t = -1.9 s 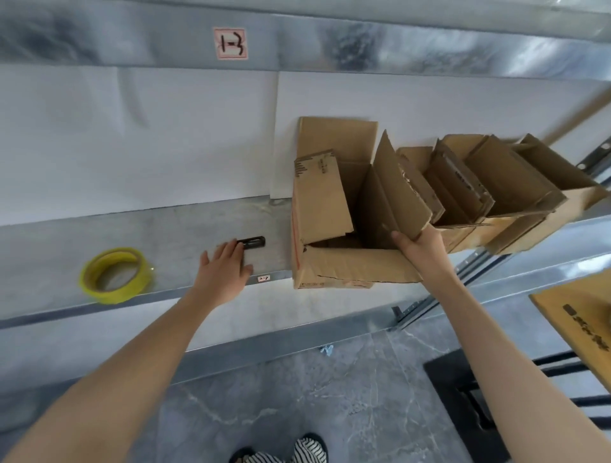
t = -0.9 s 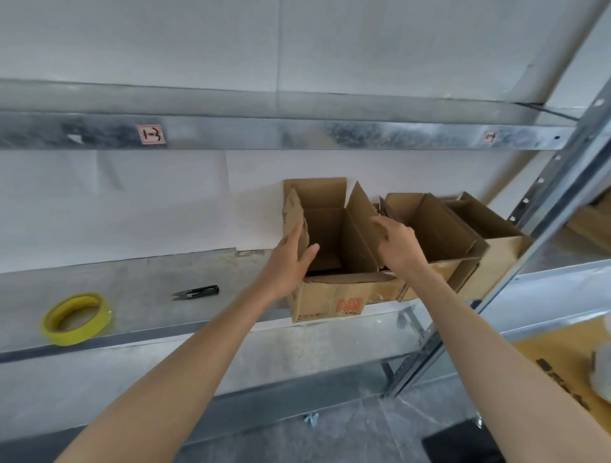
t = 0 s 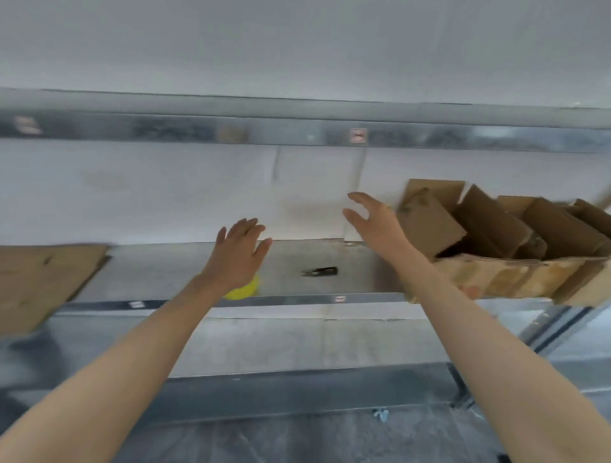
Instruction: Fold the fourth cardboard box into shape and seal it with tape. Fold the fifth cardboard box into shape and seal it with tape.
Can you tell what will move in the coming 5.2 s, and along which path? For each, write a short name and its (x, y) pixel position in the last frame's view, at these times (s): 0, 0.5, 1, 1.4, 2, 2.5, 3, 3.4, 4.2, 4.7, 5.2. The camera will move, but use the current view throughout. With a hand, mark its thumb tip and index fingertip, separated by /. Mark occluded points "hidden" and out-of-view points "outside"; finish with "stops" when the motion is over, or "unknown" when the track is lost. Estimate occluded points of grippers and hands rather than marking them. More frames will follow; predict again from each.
cardboard box with white label: (43, 282) (43, 282) (43, 282) (10, 298) (23, 303) (46, 280) (122, 261) (218, 250) (313, 235) (322, 238) (320, 237)
left hand: (266, 239)/(262, 226) (1, 317)/(6, 301) outside outside outside outside outside (121, 231)/(113, 242) (252, 219)/(234, 225) (290, 242)/(267, 242) (284, 235)/(262, 227)
right hand: (345, 208)/(348, 193) (110, 265)/(117, 251) (42, 287)/(57, 276) (42, 284)/(66, 266) (46, 281)/(75, 263) (48, 251)/(97, 233) (145, 238)/(191, 222) (264, 225)/(298, 204) (392, 193)/(399, 195) (383, 206)/(380, 200) (357, 222)/(374, 205)

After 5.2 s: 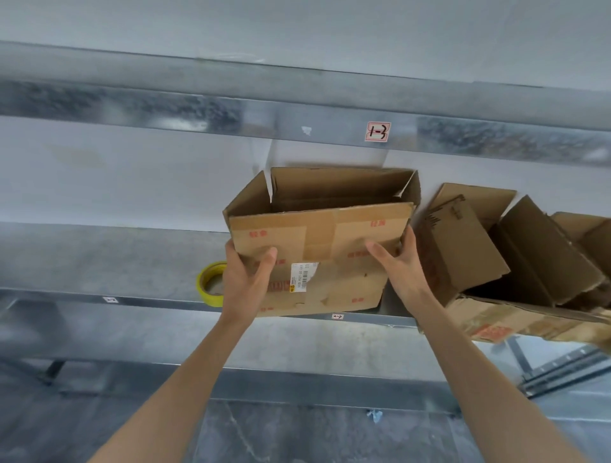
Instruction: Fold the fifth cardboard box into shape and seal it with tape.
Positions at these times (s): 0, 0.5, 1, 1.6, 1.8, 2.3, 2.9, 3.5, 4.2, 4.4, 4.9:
cardboard box with white label: (322, 243) (281, 244) (193, 238) (207, 236) (234, 237) (255, 238) (255, 242) (264, 244) (262, 248) (260, 252) (254, 249)
left hand: (272, 248)/(247, 234) (237, 252)/(211, 236) (155, 241)/(130, 223) (167, 245)/(141, 224) (191, 247)/(168, 228) (190, 223)/(183, 208) (180, 217)/(193, 228) (206, 209)/(197, 212) (233, 206)/(236, 168) (234, 215)/(239, 199) (231, 210)/(232, 199)
right hand: (366, 242)/(392, 217) (329, 257)/(363, 231) (243, 256)/(275, 225) (256, 255)/(286, 226) (284, 254)/(312, 228) (318, 232)/(348, 202) (323, 226)/(327, 217) (332, 225)/(352, 201) (332, 227)/(349, 202) (327, 228)/(344, 205) (313, 214)/(324, 185)

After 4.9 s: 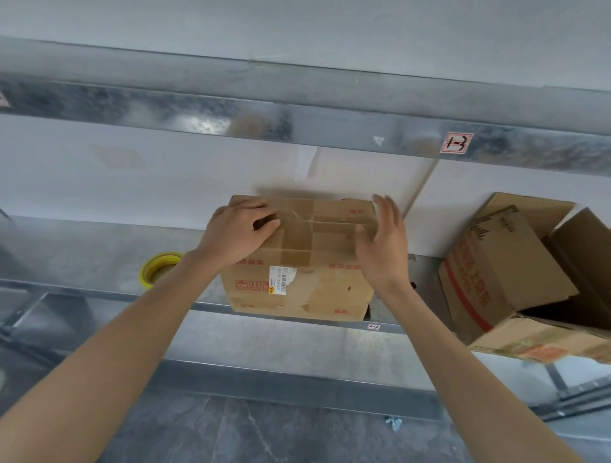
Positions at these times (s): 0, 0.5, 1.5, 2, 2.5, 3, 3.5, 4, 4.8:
yellow tape roll: (159, 268) (159, 268) (183, 214) (265, 201) (282, 203) (299, 195) (301, 193) (286, 201) (309, 201)
left hand: (275, 216)/(274, 204) (226, 201)/(236, 209) (186, 230)/(186, 216) (266, 194)/(270, 195) (281, 188)/(257, 213) (317, 180)/(280, 199) (302, 186)/(292, 197) (318, 183)/(293, 193) (314, 174)/(297, 194)
right hand: (362, 224)/(374, 193) (273, 219)/(270, 211) (271, 222)/(272, 195) (282, 196)/(277, 205) (310, 203)/(304, 202) (358, 201)/(356, 201) (364, 208)/(361, 205) (387, 218)/(379, 211) (383, 247)/(371, 246)

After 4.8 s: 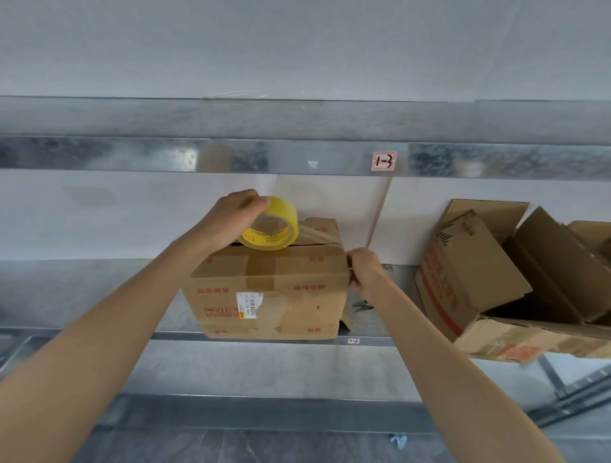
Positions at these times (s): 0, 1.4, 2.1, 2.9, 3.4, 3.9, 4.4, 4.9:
cardboard box with white label: (269, 282) (264, 284) (262, 287) (249, 284) (243, 285) (231, 295) (229, 293) (229, 289)
yellow tape roll: (268, 223) (226, 217) (182, 221) (163, 242) (159, 236) (133, 257) (139, 275) (140, 278)
left hand: (268, 198)/(255, 218) (244, 187)/(221, 208) (206, 198)/(181, 210) (185, 221)/(158, 227) (175, 218)/(150, 219) (155, 235)/(132, 240) (160, 253)/(138, 261) (155, 257)/(139, 269)
right hand: (352, 260)/(340, 261) (275, 251)/(288, 214) (260, 260)/(283, 232) (236, 263)/(253, 224) (201, 277)/(223, 233) (207, 282)/(221, 249) (207, 283)/(221, 249) (163, 314)/(183, 266)

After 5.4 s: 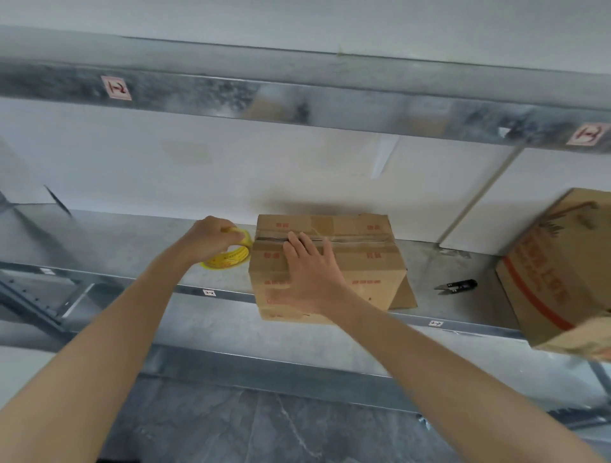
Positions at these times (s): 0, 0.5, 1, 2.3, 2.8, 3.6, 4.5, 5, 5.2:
cardboard box with white label: (328, 267) (332, 279) (347, 283) (377, 275) (358, 276) (341, 273) (347, 263) (352, 252) (352, 252)
yellow tape roll: (226, 248) (225, 277) (270, 353) (360, 372) (351, 369) (347, 402) (344, 383) (354, 375) (356, 369)
left hand: (242, 236)/(239, 244) (238, 258)/(236, 270) (282, 317)/(285, 317) (374, 330)/(371, 321) (357, 322)/(357, 320) (339, 360)/(346, 357) (345, 345)/(351, 341) (354, 337)/(358, 327) (351, 336)/(357, 328)
right hand: (262, 288)/(286, 237) (255, 293)/(279, 248) (318, 337)/(307, 282) (385, 334)/(405, 278) (370, 333)/(370, 266) (347, 335)/(350, 277) (366, 330)/(375, 272) (450, 310)/(450, 279) (458, 300)/(452, 277)

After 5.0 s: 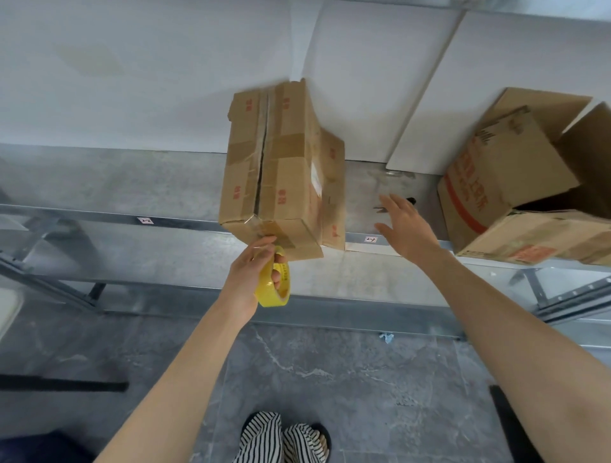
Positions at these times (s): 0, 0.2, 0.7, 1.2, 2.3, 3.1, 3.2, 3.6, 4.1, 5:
cardboard box with white label: (279, 170) (279, 170) (279, 170) (279, 170) (279, 170) (279, 170) (279, 170) (279, 165) (279, 168) (271, 185)
yellow tape roll: (273, 280) (277, 275) (280, 272) (281, 273) (277, 274) (281, 271) (282, 271) (279, 270) (281, 279) (235, 286)
black thread snips: (396, 204) (390, 206) (389, 208) (335, 194) (296, 237) (377, 214) (372, 213) (376, 218) stops
left hand: (273, 246)/(278, 238) (272, 247)/(279, 239) (274, 246)/(284, 235) (277, 249)/(284, 237) (277, 252)/(286, 237) (278, 248)/(285, 236) (278, 247)/(285, 236) (278, 249)/(287, 236) (279, 257)/(289, 238) (242, 266)/(259, 247)
right hand: (379, 222)/(383, 194) (392, 216)/(389, 195) (397, 209)/(398, 210) (330, 194)/(322, 202) (307, 233)/(302, 244) (378, 216)/(379, 216) (376, 216)/(379, 208) (242, 204)/(243, 167) (264, 225)/(265, 190) (253, 252)/(238, 215)

